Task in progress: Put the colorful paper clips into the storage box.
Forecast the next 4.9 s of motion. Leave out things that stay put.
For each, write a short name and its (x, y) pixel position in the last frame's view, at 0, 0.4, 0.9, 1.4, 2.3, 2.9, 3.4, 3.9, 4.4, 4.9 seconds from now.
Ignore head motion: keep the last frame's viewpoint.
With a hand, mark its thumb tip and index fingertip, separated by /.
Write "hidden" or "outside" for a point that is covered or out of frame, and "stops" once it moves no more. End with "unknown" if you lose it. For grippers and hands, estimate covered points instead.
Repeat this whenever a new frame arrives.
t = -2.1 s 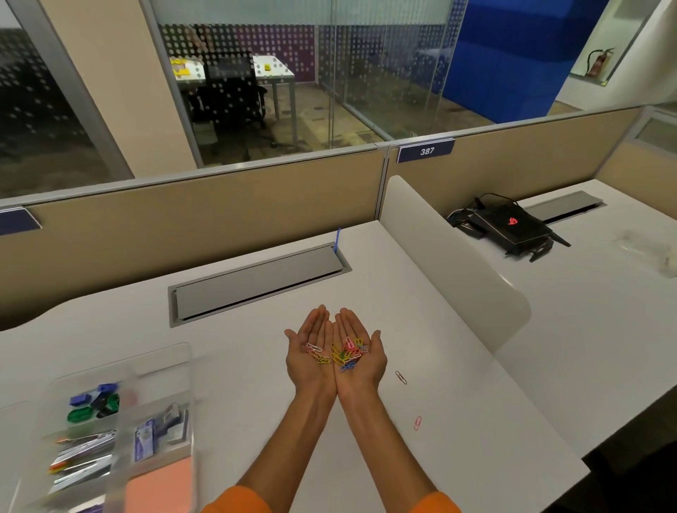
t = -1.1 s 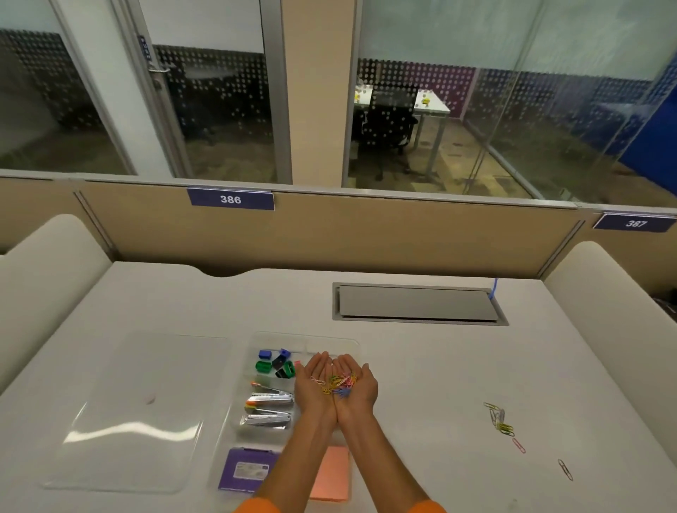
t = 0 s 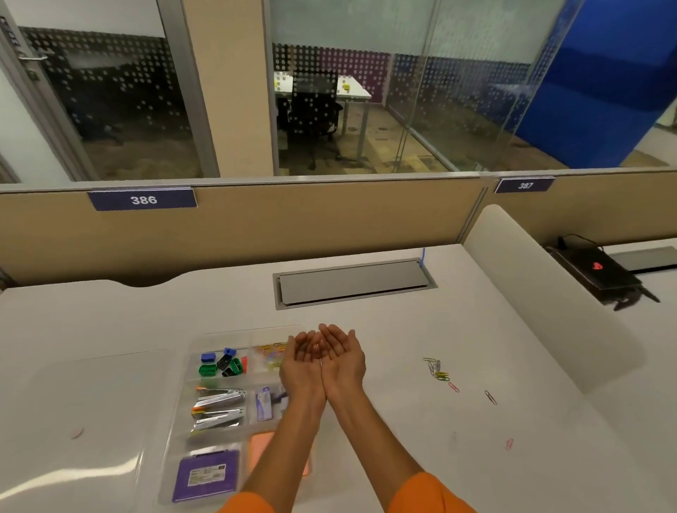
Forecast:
pink paper clip: (509, 444) (509, 444) (516, 447) (499, 436) (485, 394) (462, 391) hidden hidden hidden hidden
left hand: (299, 335)/(309, 335) (397, 364)/(408, 367) (466, 444)/(454, 436) (468, 445)/(467, 437) (438, 399)/(448, 399) (429, 365)/(433, 355) (438, 375)/(441, 367) (441, 369)/(444, 366) (441, 372)/(443, 366) (447, 366)/(447, 368)
right hand: (346, 330)/(325, 329) (441, 368)/(422, 366) (517, 451)/(526, 452) (511, 444)/(511, 441) (497, 399)/(497, 399) (461, 395)/(468, 390) (446, 378)/(454, 372) (446, 371)/(447, 365) (450, 371)/(446, 360) (454, 373)/(453, 360)

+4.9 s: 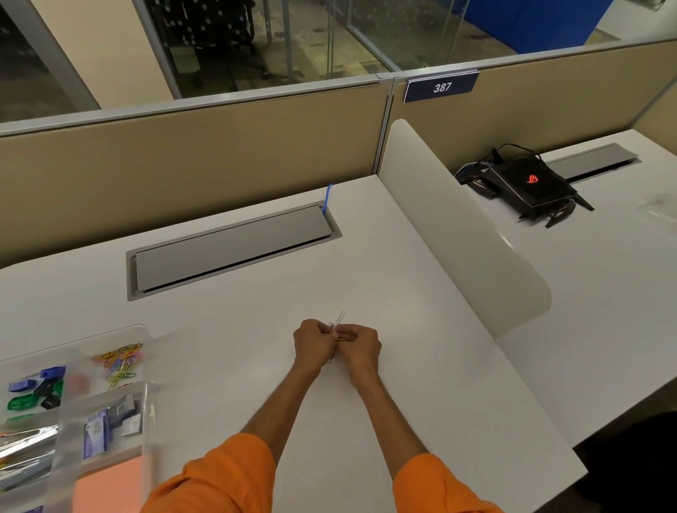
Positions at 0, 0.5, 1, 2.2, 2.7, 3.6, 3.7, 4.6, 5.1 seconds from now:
small bunch of colorful paper clips: (333, 332) (330, 335) (310, 346) (275, 363) (276, 365) (278, 367) (278, 366) (292, 362) (283, 358)
left hand: (335, 336)/(335, 338) (326, 335)/(332, 334) (306, 321)/(313, 334) (270, 338)/(271, 350) (270, 339)/(272, 352) (271, 342)/(273, 355) (272, 341)/(274, 354) (281, 338)/(309, 329) (271, 334)/(299, 324)
right hand: (337, 347)/(335, 332) (335, 346)/(324, 332) (313, 347)/(306, 344) (338, 357)/(329, 345) (339, 348)/(334, 350) (355, 363)/(341, 366) (350, 365)/(341, 366) (305, 366)/(311, 357) (349, 325)/(341, 312)

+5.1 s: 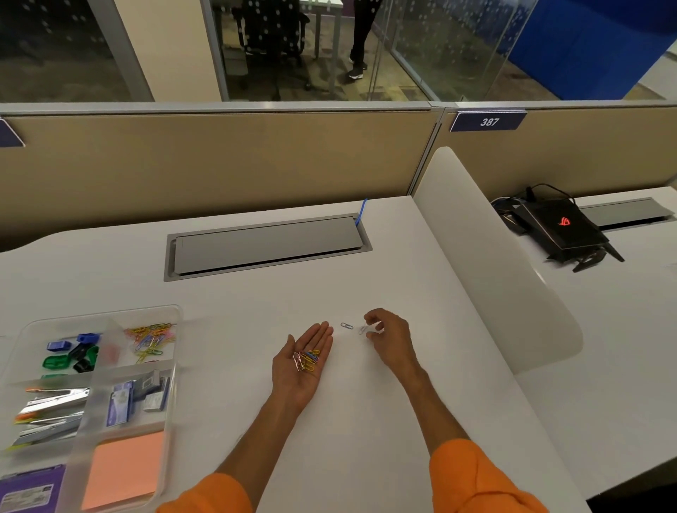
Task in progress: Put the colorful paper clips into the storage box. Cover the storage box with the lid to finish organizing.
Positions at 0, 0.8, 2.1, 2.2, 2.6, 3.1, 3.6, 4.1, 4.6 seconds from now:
small bunch of colorful paper clips: (306, 360) (292, 358) (256, 347) (233, 349) (141, 361) (137, 342) stops
blue paper clip: (347, 326) (345, 322) (277, 343) (249, 344) (142, 358) hidden hidden hidden hidden
left hand: (298, 335)/(325, 328) (284, 333)/(311, 326) (220, 329)/(254, 310) (191, 333)/(232, 312) (81, 346)/(137, 325) (56, 343)/(128, 341) (17, 367)/(30, 360) outside outside
right hand: (372, 338)/(366, 323) (349, 331)/(349, 321) (304, 327)/(271, 322) (289, 328)/(250, 323) (187, 329)/(150, 337) (167, 327)/(147, 340) (40, 366)/(33, 359) outside outside

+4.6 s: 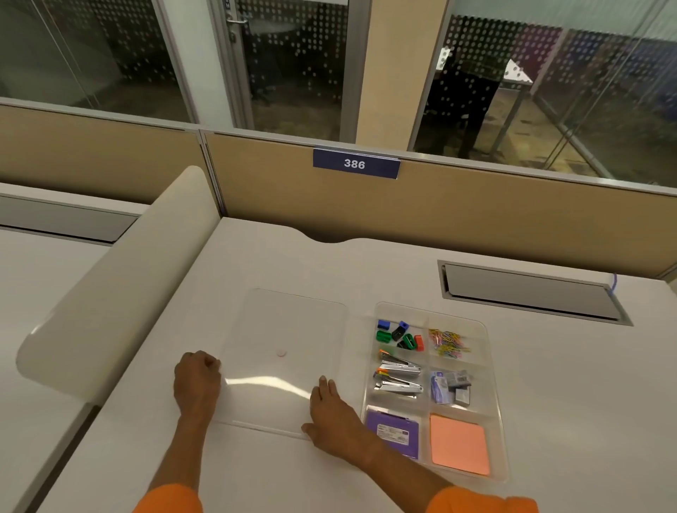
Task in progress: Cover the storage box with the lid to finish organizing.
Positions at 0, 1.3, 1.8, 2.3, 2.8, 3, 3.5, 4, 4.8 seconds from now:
clear plastic lid: (280, 358) (379, 301) (420, 358) (422, 373) (418, 380) (419, 381) (419, 382) (421, 383) (419, 392)
left hand: (211, 366)/(213, 369) (440, 347)/(429, 329) (372, 349)/(361, 337) (375, 369)/(369, 346) (371, 376)/(363, 354) (373, 380)/(362, 357) (383, 371)/(372, 351) (419, 334)/(397, 302) (423, 346)/(402, 309)
right hand: (307, 425)/(318, 384) (404, 299)/(406, 298) (496, 360)/(488, 358) (497, 381)/(496, 378) (496, 381)/(491, 373) (494, 384)/(493, 371) (479, 401)/(493, 375) (456, 339)/(469, 314) (446, 342)/(469, 316)

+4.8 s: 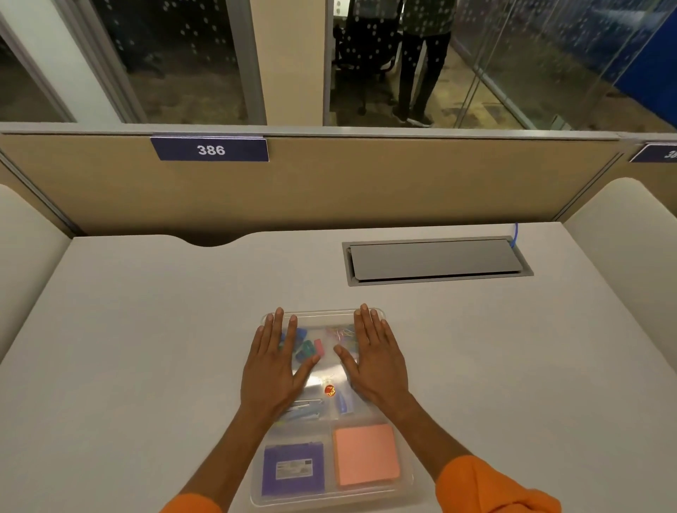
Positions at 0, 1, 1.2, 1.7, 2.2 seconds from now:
left hand: (314, 358)/(291, 318) (318, 444)/(288, 399) (319, 444)/(289, 399) (318, 446)/(292, 402) (332, 440)/(302, 403)
right hand: (341, 346)/(364, 310) (342, 445)/(365, 395) (340, 445)/(365, 394) (341, 445)/(364, 396) (366, 444)/(386, 398)

